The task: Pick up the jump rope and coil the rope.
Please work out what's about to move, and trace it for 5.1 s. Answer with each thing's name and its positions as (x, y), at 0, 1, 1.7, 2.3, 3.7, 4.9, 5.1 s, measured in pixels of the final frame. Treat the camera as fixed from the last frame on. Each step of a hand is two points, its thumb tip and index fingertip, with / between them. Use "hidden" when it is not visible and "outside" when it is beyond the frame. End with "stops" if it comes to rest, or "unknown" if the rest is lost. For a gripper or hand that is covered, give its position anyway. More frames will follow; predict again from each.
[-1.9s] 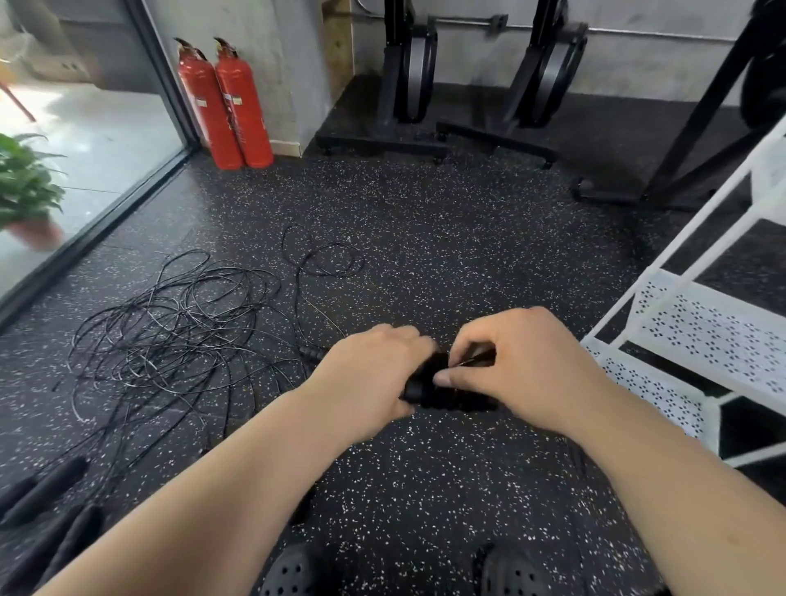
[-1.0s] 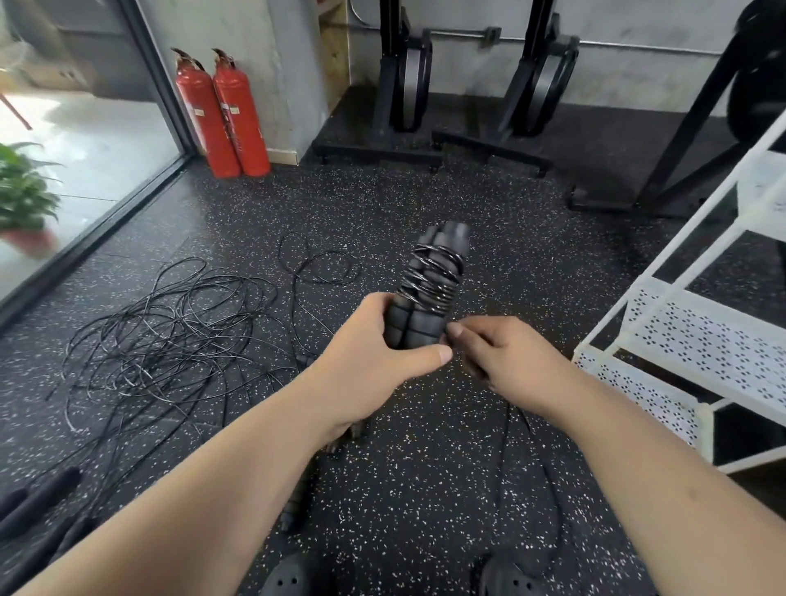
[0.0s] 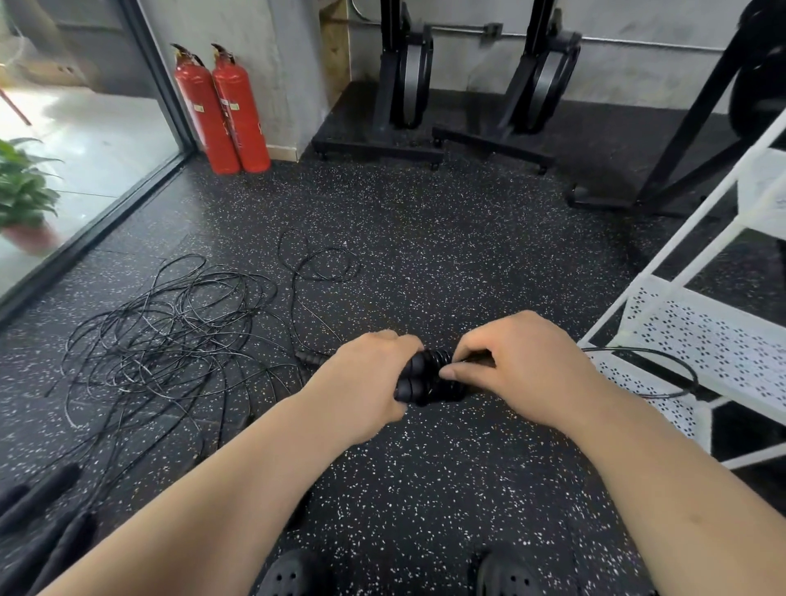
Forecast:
black jump rope with foam handles: (430, 377) (455, 421) (482, 386) (424, 287) (425, 337) (418, 340) (418, 335)
left hand: (402, 402)/(418, 365) (421, 443)/(438, 395) (433, 429)/(441, 358) (417, 322)/(386, 285) (414, 293)/(410, 286) (418, 274)/(444, 312) (420, 283)/(435, 295)
right hand: (439, 366)/(457, 366) (434, 359)/(470, 368) (470, 284)/(507, 328) (416, 326)/(411, 368) (433, 306)/(455, 322) (480, 274)/(457, 277) (460, 271)/(440, 268)

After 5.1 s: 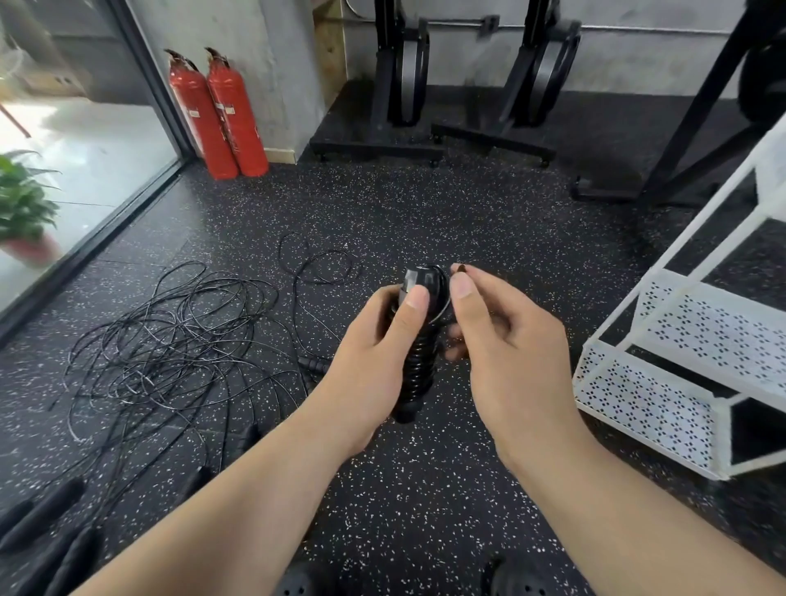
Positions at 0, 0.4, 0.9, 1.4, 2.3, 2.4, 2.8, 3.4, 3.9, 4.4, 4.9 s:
black jump rope with foam handles: (420, 347) (408, 344) (402, 314) (411, 318) (430, 321) (429, 320) (427, 352) (453, 351) (571, 362) hidden hidden
left hand: (420, 290)/(437, 302) (398, 285)/(424, 305) (410, 297)/(418, 295) (416, 298)/(421, 294) (434, 319)/(427, 303) (427, 311)/(429, 307) (408, 282)/(441, 319) (452, 290)/(465, 320) (552, 318)/(508, 299) outside outside
right hand: (462, 278)/(440, 275) (445, 308)/(432, 280) (439, 310)/(430, 288) (432, 318)/(430, 311) (445, 324)/(445, 322) (441, 315)/(441, 309) (441, 294)/(445, 298) (474, 290)/(477, 286) (562, 273)/(540, 262) outside outside

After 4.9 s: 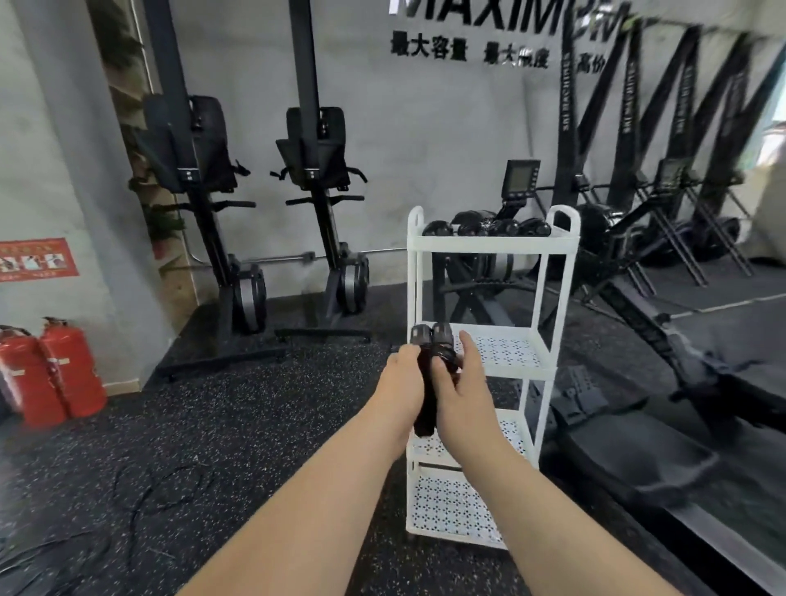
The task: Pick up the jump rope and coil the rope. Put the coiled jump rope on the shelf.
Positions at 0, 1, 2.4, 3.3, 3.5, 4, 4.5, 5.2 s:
black jump rope with foam handles: (431, 366) (507, 323) (501, 355) hidden hidden hidden hidden hidden
black jump rope with foam handles: (160, 498) (160, 498) (160, 498) (160, 498) (160, 498) (160, 498) outside (256, 565)
left hand: (416, 345)/(429, 358) (483, 368)/(482, 349) (318, 456)/(312, 418) outside outside outside outside (207, 556)/(213, 554)
right hand: (435, 357)/(461, 327) (511, 356)/(517, 333) (333, 426)/(354, 398) outside/(185, 591) outside outside outside (219, 556)/(216, 536)

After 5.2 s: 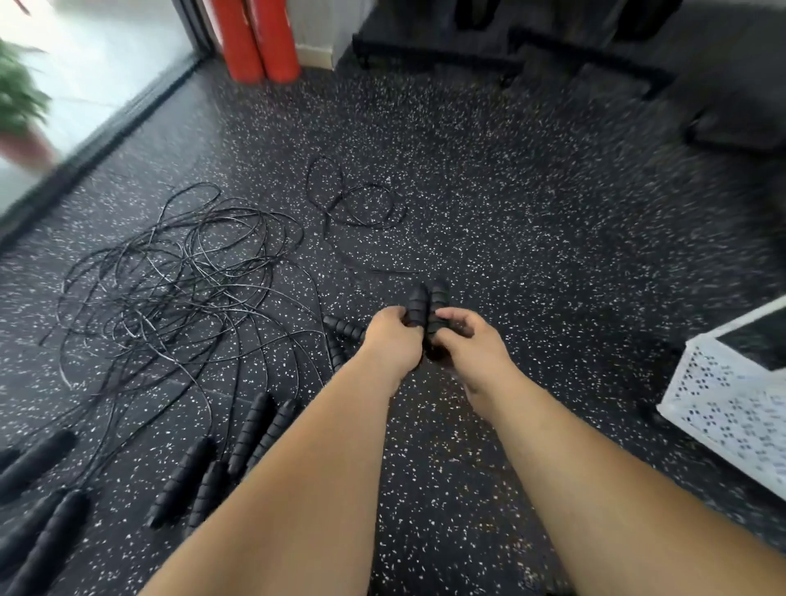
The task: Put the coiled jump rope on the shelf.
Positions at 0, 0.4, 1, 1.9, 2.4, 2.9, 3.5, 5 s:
black jump rope with foam handles: (427, 320) (585, 300) outside (645, 502) (653, 537) (571, 473) (513, 366) (590, 474)
left hand: (416, 328)/(420, 326) (568, 303)/(526, 254) (721, 574)/(710, 447) (692, 567)/(633, 463) outside/(656, 486) (521, 492)/(525, 414) (481, 444)/(489, 411) outside/(768, 456)
right hand: (434, 341)/(434, 314) (620, 385)/(625, 324) outside (748, 563)/(742, 549) (698, 458)/(673, 452) (757, 424)/(662, 425) outside (655, 442)/(623, 470)

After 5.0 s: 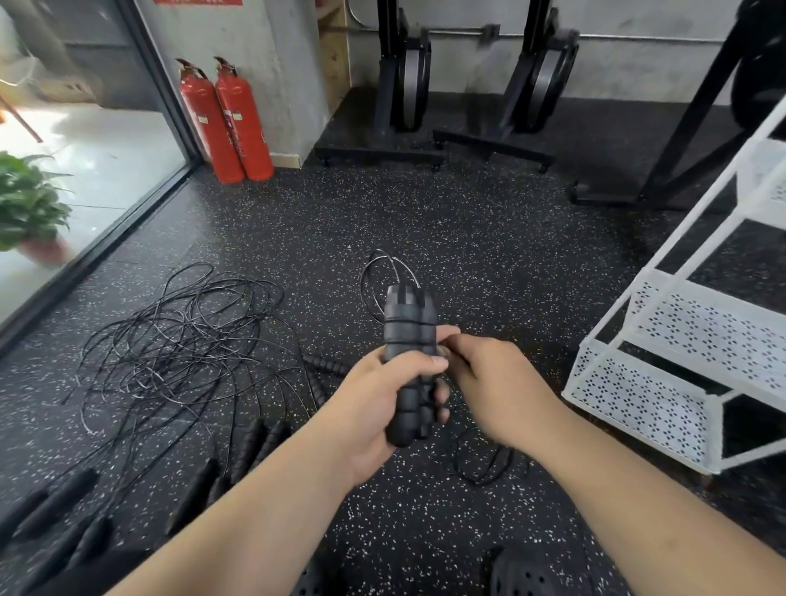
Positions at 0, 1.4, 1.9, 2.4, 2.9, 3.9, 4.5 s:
black jump rope with foam handles: (410, 360) (415, 359) (369, 332) (336, 318) (324, 311) (374, 330) (331, 314)
left hand: (445, 369)/(460, 336) (450, 372)/(460, 333) (407, 338)/(410, 301) (376, 323)/(374, 292) (361, 310)/(359, 283) (409, 334)/(416, 307) (370, 313)/(367, 299)
right hand: (442, 349)/(437, 368) (447, 335)/(445, 356) (452, 328)/(453, 358) (468, 320)/(461, 347) (459, 330)/(457, 354) (444, 343)/(446, 364) (446, 350)/(446, 371)

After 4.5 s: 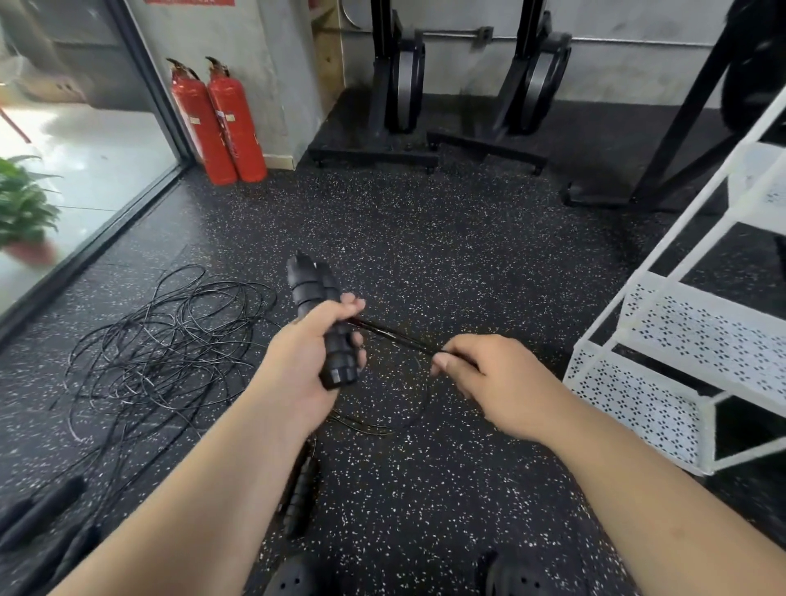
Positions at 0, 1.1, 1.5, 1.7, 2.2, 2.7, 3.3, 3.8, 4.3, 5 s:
black jump rope with foam handles: (323, 320) (409, 340) (379, 344) (381, 342) (367, 337) (384, 347) (428, 384) (429, 392) (423, 382) (365, 339)
left hand: (362, 318)/(359, 304) (433, 376)/(425, 352) (417, 312)/(407, 326) (411, 305)/(414, 322) (390, 321)/(409, 319) (397, 306)/(433, 318) (412, 413)/(409, 343) (430, 414)/(409, 369) (412, 401)/(400, 363) (364, 370)/(343, 354)
right hand: (440, 355)/(440, 377) (476, 289)/(469, 333) (440, 317)/(419, 317) (412, 344)/(392, 325) (397, 379)/(389, 328) (403, 370)/(398, 338) (437, 355)/(435, 385) (439, 332)/(424, 382) (433, 320)/(400, 373) (436, 351)/(425, 338)

